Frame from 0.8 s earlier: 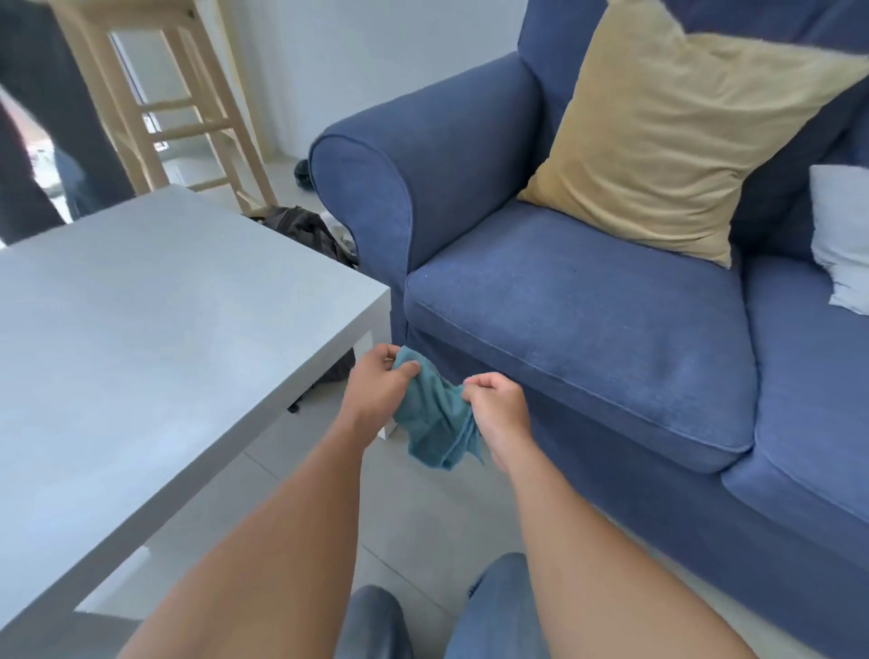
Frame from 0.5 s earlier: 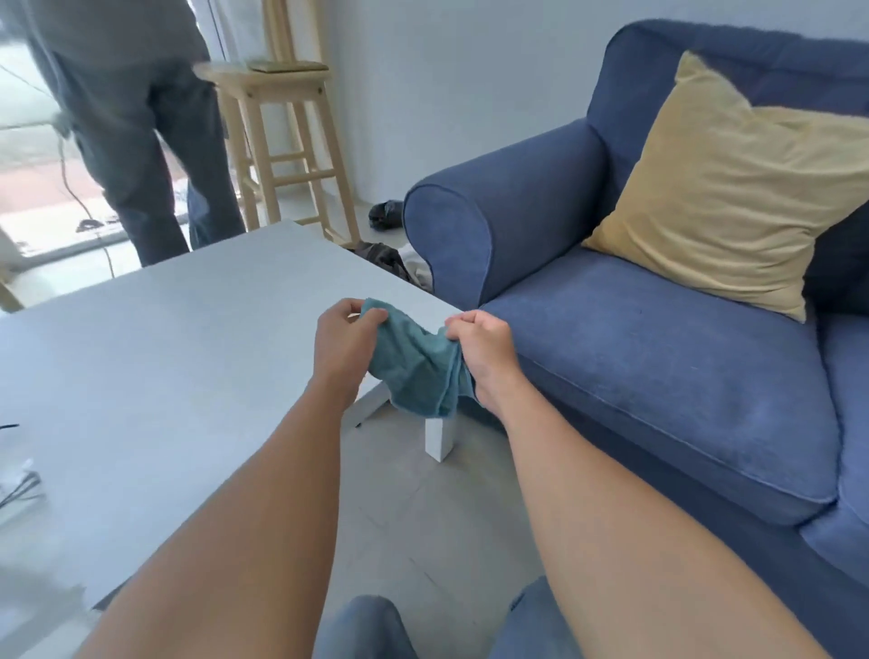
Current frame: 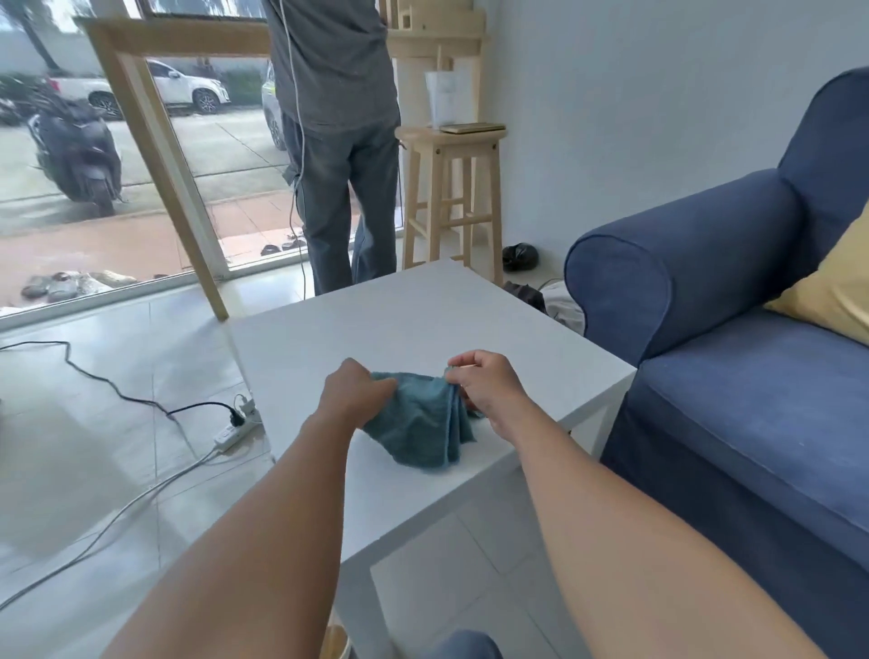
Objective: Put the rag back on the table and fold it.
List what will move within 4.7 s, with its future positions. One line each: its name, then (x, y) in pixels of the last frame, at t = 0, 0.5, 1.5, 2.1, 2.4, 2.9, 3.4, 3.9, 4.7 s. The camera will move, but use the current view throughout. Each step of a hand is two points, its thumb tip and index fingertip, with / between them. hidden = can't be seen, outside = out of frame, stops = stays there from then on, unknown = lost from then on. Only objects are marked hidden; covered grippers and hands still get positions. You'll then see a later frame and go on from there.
teal cloth rag: (420, 419) (419, 442) (426, 360) (418, 351) (427, 329) (432, 355) (426, 402) (429, 419) (432, 426)
left hand: (389, 383)/(368, 388) (437, 406)/(419, 409) (389, 339)/(410, 338) (345, 292)/(351, 290) (349, 264)/(351, 271) (327, 243)/(331, 248) (344, 313)/(352, 311) (343, 376)/(357, 371) (363, 404)/(361, 421)
right hand: (446, 379)/(447, 371) (443, 404)/(428, 389) (478, 317)/(468, 310) (496, 318)/(490, 324) (516, 281)/(512, 289) (526, 249)/(529, 262) (502, 330)/(483, 312) (518, 393)/(512, 387) (528, 400)/(521, 409)

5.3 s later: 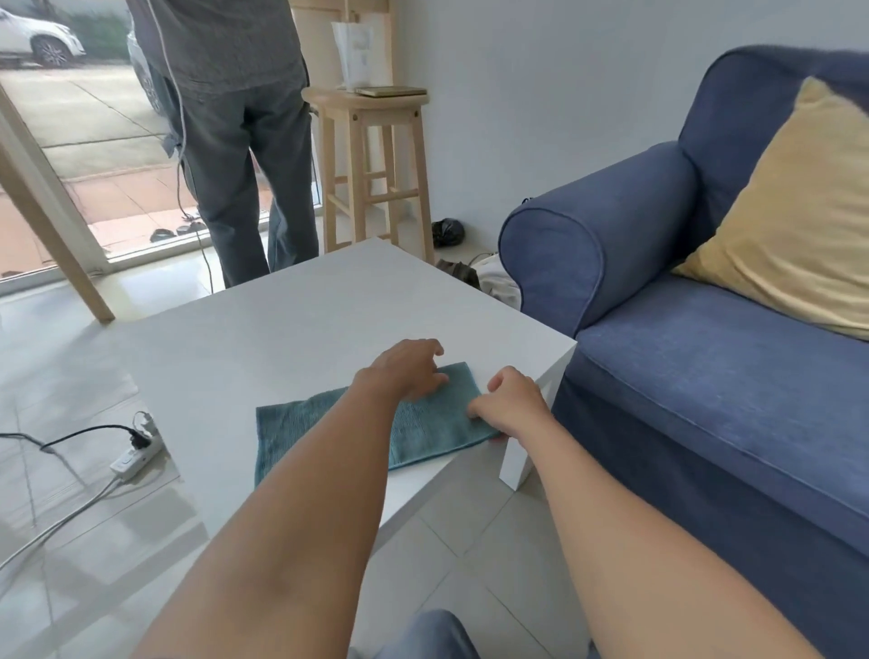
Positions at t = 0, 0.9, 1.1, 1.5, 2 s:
teal cloth rag: (407, 424) (308, 455) (298, 462) (320, 443) (373, 413)
left hand: (442, 375)/(437, 351) (265, 397)/(279, 394) (218, 416)/(265, 408) (260, 424)/(245, 438) (304, 412)/(299, 405)
right hand: (472, 411)/(486, 392) (308, 449)/(310, 425) (292, 432)/(296, 432) (386, 414)/(384, 413) (416, 372)/(405, 373)

